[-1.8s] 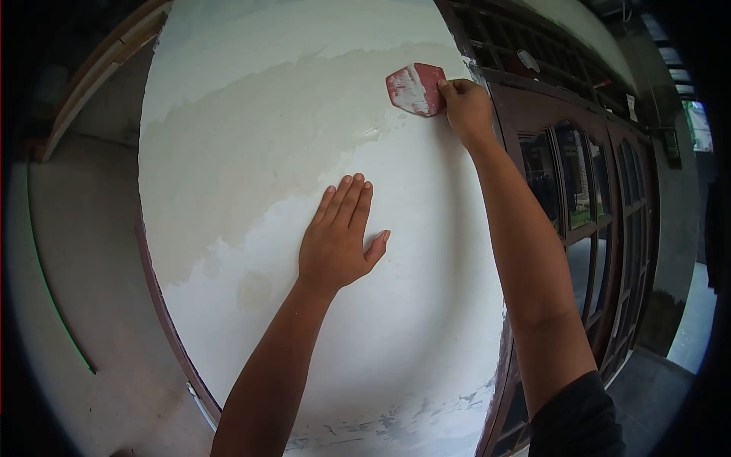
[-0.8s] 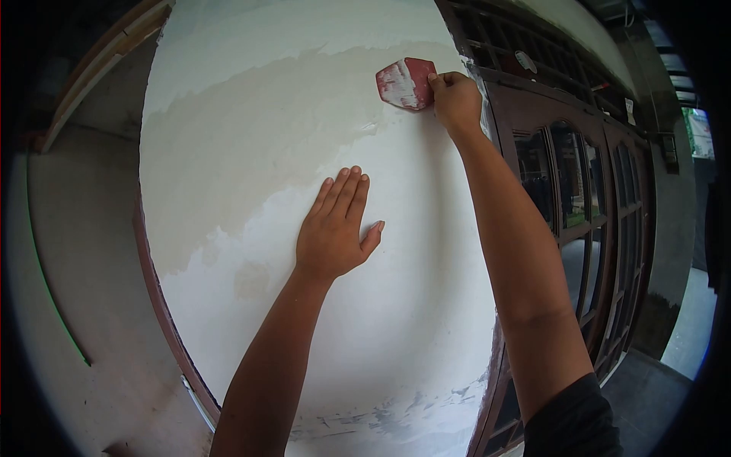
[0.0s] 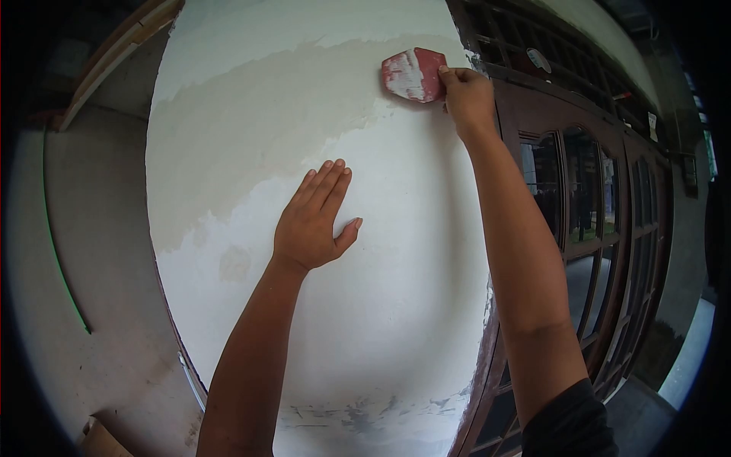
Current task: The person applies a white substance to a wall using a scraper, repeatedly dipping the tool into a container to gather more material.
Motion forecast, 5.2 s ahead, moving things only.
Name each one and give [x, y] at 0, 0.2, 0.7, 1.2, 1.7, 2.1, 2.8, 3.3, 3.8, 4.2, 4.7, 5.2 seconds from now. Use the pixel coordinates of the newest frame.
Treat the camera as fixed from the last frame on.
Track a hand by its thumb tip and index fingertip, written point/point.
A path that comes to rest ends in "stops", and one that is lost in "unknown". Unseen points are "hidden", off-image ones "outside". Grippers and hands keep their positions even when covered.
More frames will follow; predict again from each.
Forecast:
red plastic scraper: [415, 75] [422, 85] [426, 88] [407, 73] [425, 81] [467, 184] outside outside outside outside stops
left hand: [351, 216]/[347, 171] [350, 217]/[347, 171] [349, 218]/[349, 171] [352, 215]/[348, 169] [352, 216]/[347, 169] [361, 254]/[344, 202] outside outside outside outside outside unknown
right hand: [440, 69]/[440, 80] [445, 76]/[450, 86] [448, 81]/[453, 92] [428, 67]/[436, 78] [447, 75]/[453, 84] [498, 188]/[486, 199] outside outside outside outside outside outside

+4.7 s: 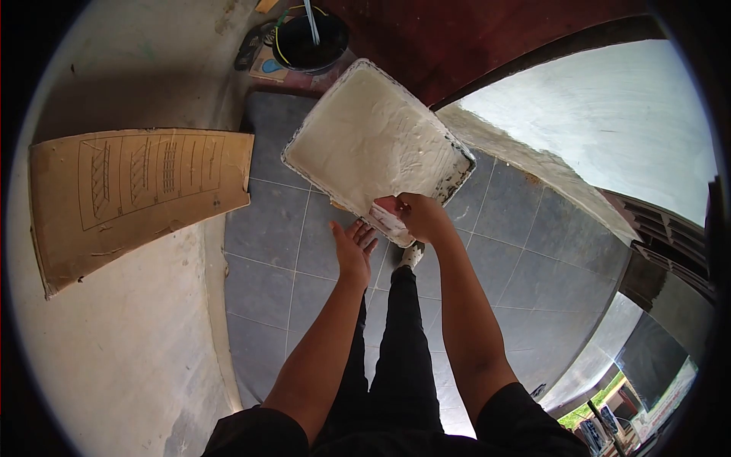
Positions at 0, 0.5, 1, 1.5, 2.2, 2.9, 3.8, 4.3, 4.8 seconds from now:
red plastic scraper: [388, 215] [384, 214] [406, 212] [410, 219] [416, 220] [604, 261] hidden hidden hidden
right hand: [398, 208]/[398, 208] [380, 190]/[392, 209] [421, 184]/[414, 211] [434, 197]/[414, 210] [448, 208]/[421, 214] [641, 267]/[603, 248] unknown

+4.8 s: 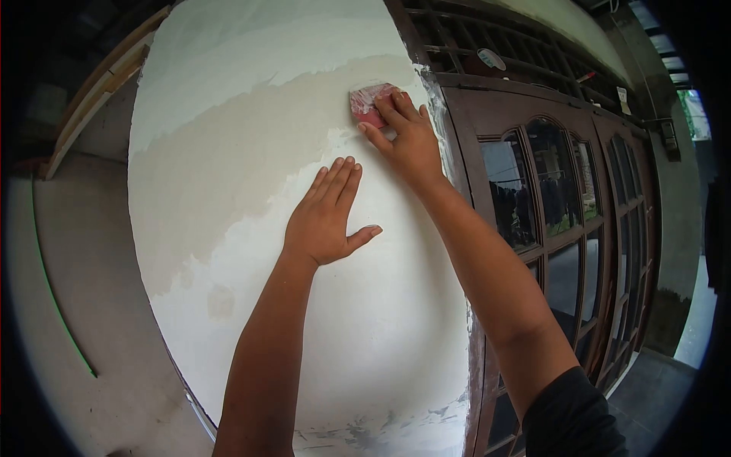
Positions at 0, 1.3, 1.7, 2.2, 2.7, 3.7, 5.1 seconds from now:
red plastic scraper: [375, 106] [382, 100] [398, 118] [379, 117] [378, 123] [389, 93] [407, 96]
right hand: [363, 127]/[379, 100] [370, 123]/[385, 97] [384, 141]/[401, 113] [365, 144]/[383, 112] [365, 149]/[384, 117] [402, 87]/[405, 98] [415, 86]/[419, 95]

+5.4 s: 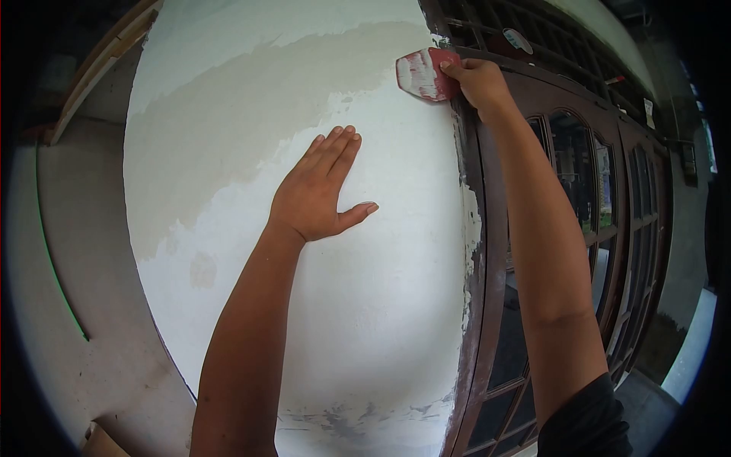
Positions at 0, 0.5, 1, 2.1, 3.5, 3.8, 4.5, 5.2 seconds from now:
red plastic scraper: [428, 74] [419, 68] [442, 69] [421, 46] [386, 35] [380, 41] [435, 45] [362, 73]
right hand: [436, 62]/[444, 70] [427, 55]/[436, 64] [447, 55]/[452, 68] [426, 33]/[433, 46] [398, 27]/[408, 38] [396, 30]/[405, 41] [442, 36]/[445, 47] [381, 60]/[392, 66]

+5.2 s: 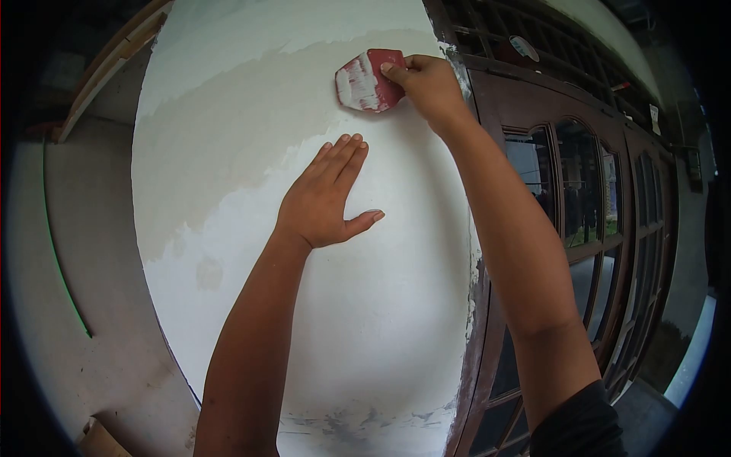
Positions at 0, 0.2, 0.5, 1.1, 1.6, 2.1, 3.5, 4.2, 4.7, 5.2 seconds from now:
red plastic scraper: [370, 81] [407, 86] [369, 91] [401, 97] [415, 101] [425, 109] outside outside outside outside
right hand: [389, 68]/[400, 75] [417, 76]/[425, 81] [388, 78]/[398, 83] [410, 88]/[422, 93] [422, 88]/[429, 93] [439, 99]/[446, 106] outside outside outside outside

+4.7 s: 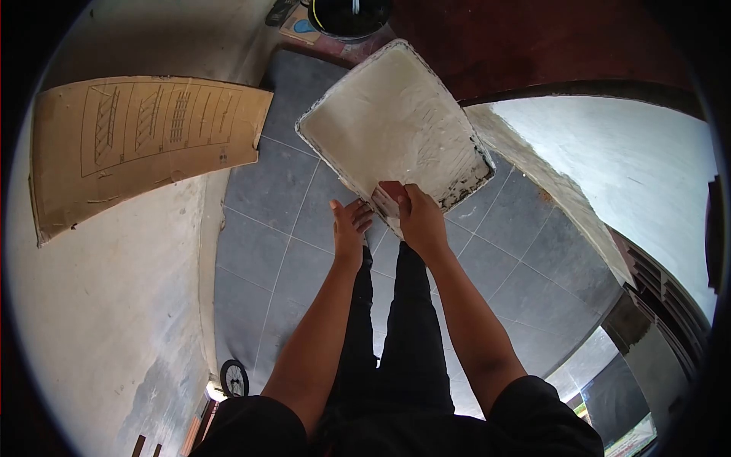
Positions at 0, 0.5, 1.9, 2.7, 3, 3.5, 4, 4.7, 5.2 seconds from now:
red plastic scraper: [389, 199] [386, 198] [424, 203] [678, 360] hidden hidden hidden hidden hidden
left hand: [329, 199]/[362, 200] [330, 196]/[365, 198] [320, 215]/[351, 214] [609, 425]/[619, 270] unknown
right hand: [402, 197]/[405, 190] [400, 196]/[404, 188] [437, 212]/[430, 189] unknown

